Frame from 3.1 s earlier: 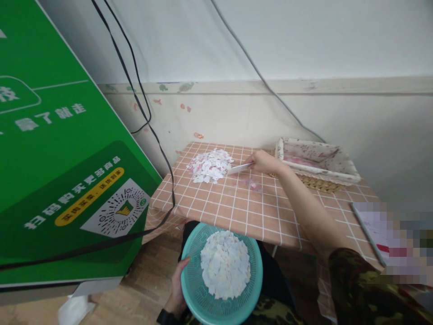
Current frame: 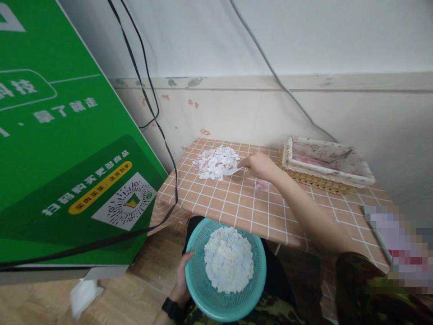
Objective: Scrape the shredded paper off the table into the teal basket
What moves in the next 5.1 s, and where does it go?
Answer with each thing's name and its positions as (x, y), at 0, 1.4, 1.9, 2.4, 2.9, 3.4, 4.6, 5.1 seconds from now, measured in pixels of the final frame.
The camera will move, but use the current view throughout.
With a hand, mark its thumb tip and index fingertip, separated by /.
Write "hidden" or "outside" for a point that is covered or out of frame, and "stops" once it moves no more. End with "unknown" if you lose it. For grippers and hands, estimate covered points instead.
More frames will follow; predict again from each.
white scraper card: (235, 171) (238, 170) (243, 170) (238, 168) (241, 170) (243, 179) (241, 181) (238, 179)
small bunch of paper shreds: hidden hidden (228, 180) (227, 179) (228, 182) (227, 188) (225, 189) (223, 189)
right hand: (249, 166)/(237, 165) (254, 167)/(242, 168) (257, 166)/(244, 169) (252, 167)/(241, 169) (256, 168)/(244, 168) (259, 174)/(247, 176) (256, 175)/(244, 178) (252, 176)/(241, 177)

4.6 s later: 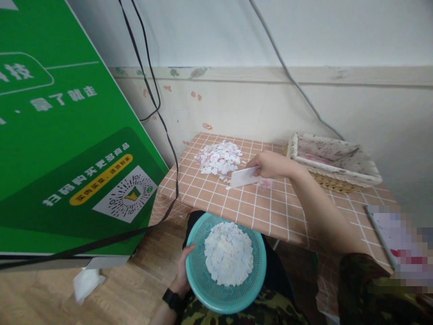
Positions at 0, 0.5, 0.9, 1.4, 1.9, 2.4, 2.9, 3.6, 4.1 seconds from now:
white scraper card: (244, 177) (241, 175) (239, 176) (230, 183) (221, 185) (223, 184) (225, 179) (222, 183) (217, 179)
small bunch of paper shreds: (227, 184) (226, 184) (225, 184) hidden hidden hidden (220, 179) stops
right hand: (260, 172)/(248, 174) (256, 172)/(244, 173) (253, 174)/(242, 174) (250, 181)/(234, 180) (246, 193)/(231, 178) (243, 184)/(233, 173) (246, 179)/(235, 168) (243, 181)/(232, 172) (242, 177)/(231, 169)

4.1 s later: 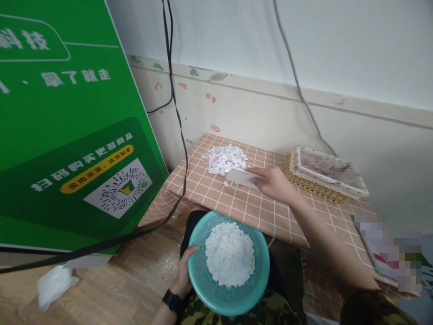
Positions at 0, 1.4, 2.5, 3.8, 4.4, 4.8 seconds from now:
white scraper card: (242, 178) (251, 200) (251, 200) (268, 197) (256, 187) (249, 183)
right hand: (257, 179)/(246, 171) (230, 176)/(234, 181) (235, 175)/(240, 178) (272, 193)/(271, 192) (259, 185)/(259, 186) (252, 178)/(253, 178)

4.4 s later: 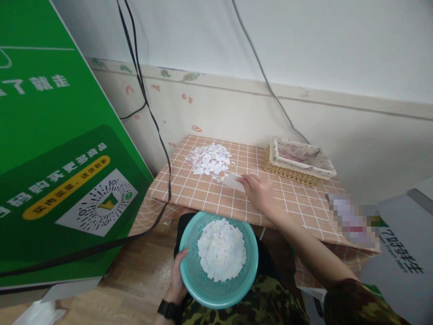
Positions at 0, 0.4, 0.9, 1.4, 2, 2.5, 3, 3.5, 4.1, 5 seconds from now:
white scraper card: (235, 182) (228, 179) (227, 180) (229, 181) (237, 171) (232, 173) (228, 172) (235, 176) (235, 181) (235, 168)
small bunch of paper shreds: (220, 179) hidden hidden hidden (221, 179) (221, 179) (221, 179) (221, 179) (228, 179) (229, 179)
right hand: (241, 180)/(242, 181) (234, 174)/(235, 174) (231, 173)/(234, 176) (232, 175)/(234, 176) (241, 163)/(243, 166) (232, 164)/(237, 169) (228, 164)/(234, 169) (240, 174)/(241, 174) (241, 185)/(244, 188) (236, 165)/(240, 167)

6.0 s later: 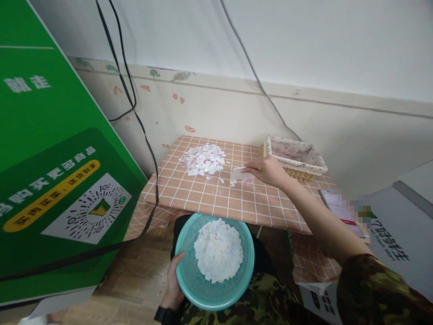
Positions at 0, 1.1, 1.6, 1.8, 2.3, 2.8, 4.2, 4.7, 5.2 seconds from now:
right hand: (245, 169)/(247, 172) (252, 171)/(255, 175) (251, 168)/(255, 172) (249, 170)/(253, 173) (247, 169)/(252, 175) (245, 168)/(250, 174) (247, 164)/(251, 169) (254, 164)/(252, 164) (243, 162)/(241, 159)

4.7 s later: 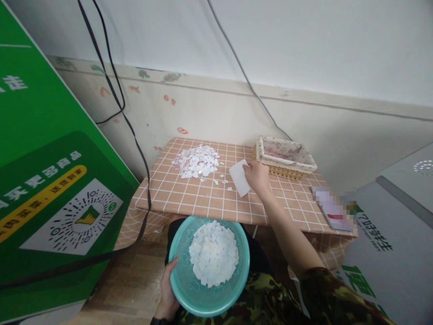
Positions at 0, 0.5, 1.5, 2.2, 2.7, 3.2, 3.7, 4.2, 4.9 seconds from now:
teal plastic basket: (209, 265) (210, 266) (210, 265) (212, 264) (219, 265) (220, 263) (220, 262) (216, 261) (214, 262)
white scraper card: (240, 178) (234, 173) (232, 188) (235, 198) (257, 196) (239, 202) (237, 201) (226, 214) (211, 195)
small bunch of paper shreds: (224, 182) (224, 182) (222, 191) (229, 197) (234, 204) (231, 205) (230, 206) (220, 218) hidden
left hand: (180, 260)/(185, 256) (180, 259)/(185, 256) (180, 259)/(186, 255) (183, 260)/(186, 258) (190, 259)/(196, 252) (190, 255)/(196, 248) (192, 259)/(197, 249) (185, 255)/(191, 250) (185, 256)/(190, 253)
right hand: (246, 165)/(245, 164) (235, 163)/(234, 160) (233, 190)/(228, 189) (243, 200)/(236, 198) (264, 198)/(261, 191) (249, 207)/(242, 199) (249, 208)/(242, 197) (240, 222)/(226, 211) (213, 189)/(211, 176)

